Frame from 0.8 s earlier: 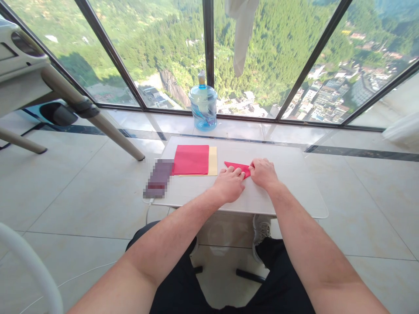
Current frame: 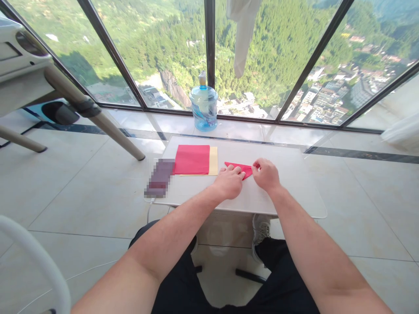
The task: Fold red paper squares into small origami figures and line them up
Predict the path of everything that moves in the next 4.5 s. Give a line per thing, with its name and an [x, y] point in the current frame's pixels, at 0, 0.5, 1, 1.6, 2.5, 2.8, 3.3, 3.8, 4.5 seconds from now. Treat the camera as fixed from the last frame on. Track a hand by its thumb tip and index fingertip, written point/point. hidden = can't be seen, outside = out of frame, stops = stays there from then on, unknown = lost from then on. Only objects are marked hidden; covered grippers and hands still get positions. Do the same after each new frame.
folded red origami paper: [243, 170] [243, 171] [244, 171] [241, 173] [241, 174] [241, 175] [241, 175] [242, 177] [241, 178]
left hand: [241, 182]/[245, 178] [238, 181]/[245, 177] [238, 178]/[244, 178] [235, 172]/[234, 167] [235, 174]/[235, 167] [235, 174]/[235, 167] [235, 175]/[235, 169] [232, 172]/[235, 172] [236, 170]/[239, 173]
right hand: [255, 168]/[253, 168] [242, 178]/[252, 174] [242, 178]/[251, 173] [247, 174]/[245, 167] [248, 175]/[245, 169] [248, 176]/[247, 172] [247, 176]/[242, 168] [251, 173]/[248, 173] [245, 172]/[243, 173]

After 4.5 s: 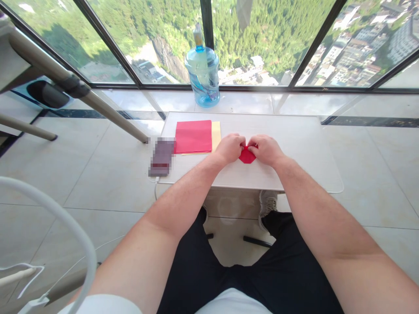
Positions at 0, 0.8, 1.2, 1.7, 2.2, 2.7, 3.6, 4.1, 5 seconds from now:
left hand: [240, 145]/[244, 149] [240, 149]/[246, 150] [239, 148]/[244, 150] [241, 150]/[243, 150] [241, 150]/[241, 152] [235, 154]/[239, 152] [246, 161]/[249, 147] stops
right hand: [251, 147]/[249, 149] [253, 148]/[249, 151] [253, 148]/[249, 149] [253, 147]/[248, 148] [253, 149]/[251, 151] [255, 150]/[251, 152] [260, 147]/[254, 149] [259, 150]/[253, 151] [260, 151]/[256, 153]

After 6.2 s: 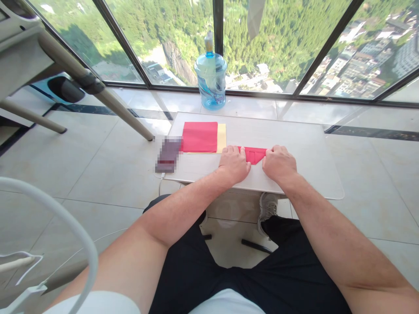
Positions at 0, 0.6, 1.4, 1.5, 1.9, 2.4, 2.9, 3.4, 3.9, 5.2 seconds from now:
folded red origami paper: [253, 154] [253, 153] [252, 154] [252, 155] [255, 156] [251, 137] [256, 147] [252, 154] [255, 158] [254, 146]
left hand: [250, 162]/[242, 148] [250, 162]/[249, 151] [249, 162]/[242, 144] [249, 161]/[247, 146] [255, 161]/[255, 152] [253, 141]/[253, 139] [261, 144]/[257, 141] [252, 143]/[247, 142] [248, 152]/[246, 149] [241, 141]/[244, 137]
right hand: [267, 157]/[268, 157] [262, 159]/[259, 155] [261, 152]/[262, 150] [260, 153]/[262, 152] [259, 149]/[258, 153] [256, 141]/[259, 137] [257, 140]/[259, 142] [253, 152]/[255, 154] [262, 155]/[264, 157] [268, 142]/[265, 138]

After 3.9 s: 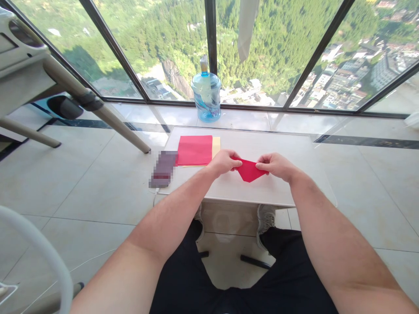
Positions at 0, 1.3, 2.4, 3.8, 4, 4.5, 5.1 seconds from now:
folded red origami paper: [249, 170] [247, 159] [247, 160] [244, 161] stops
left hand: [242, 165]/[240, 162] [235, 155]/[238, 151] [240, 153]/[234, 150] [240, 158]/[239, 157] [240, 158]/[239, 158] [240, 160]/[243, 163] [240, 161]/[243, 163]
right hand: [256, 168]/[258, 169] [261, 156]/[258, 151] [259, 155]/[260, 156] [251, 158]/[250, 159] [250, 159]/[248, 161] [249, 161]/[245, 165] [248, 161]/[245, 166]

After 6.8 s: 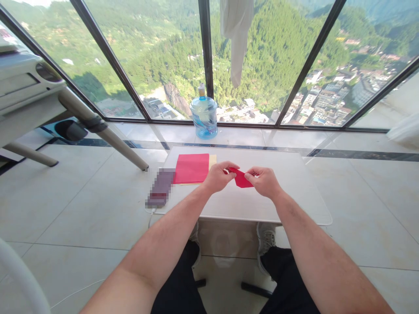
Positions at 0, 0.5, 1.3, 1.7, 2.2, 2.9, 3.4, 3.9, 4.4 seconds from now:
folded red origami paper: [242, 179] [243, 181] [245, 184] [245, 185] [244, 186] [243, 186] [244, 187] [243, 188] [241, 184]
left hand: [234, 174]/[239, 170] [234, 174]/[239, 172] [234, 174]/[239, 172] [235, 173]/[240, 171] [242, 176]/[241, 171] [240, 171]/[237, 169] [240, 170]/[238, 167] [240, 178]/[236, 178] [238, 177]/[236, 177]

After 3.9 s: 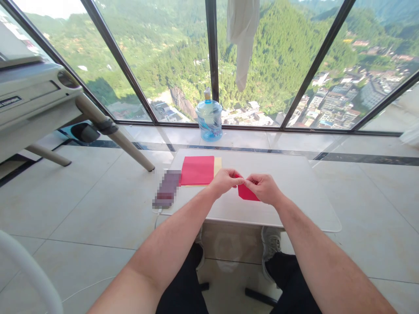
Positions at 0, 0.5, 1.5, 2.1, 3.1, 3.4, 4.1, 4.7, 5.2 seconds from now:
folded red origami paper: [248, 191] [246, 187] [244, 183] [243, 184] [241, 179] [241, 178] [242, 183] [245, 182] [249, 178]
left hand: [246, 181]/[242, 181] [243, 180]/[241, 180] [242, 180]/[242, 181] [243, 180]/[242, 183] [238, 175]/[239, 179] [237, 174]/[238, 178] [241, 181]/[240, 183] [241, 178]/[238, 183] [238, 175]/[235, 180]
right hand: [244, 181]/[246, 188] [246, 182]/[247, 187] [248, 181]/[248, 186] [248, 181]/[247, 186] [250, 175]/[251, 178] [252, 173]/[252, 178] [254, 173]/[253, 176] [258, 170]/[259, 174] [263, 165]/[264, 169]

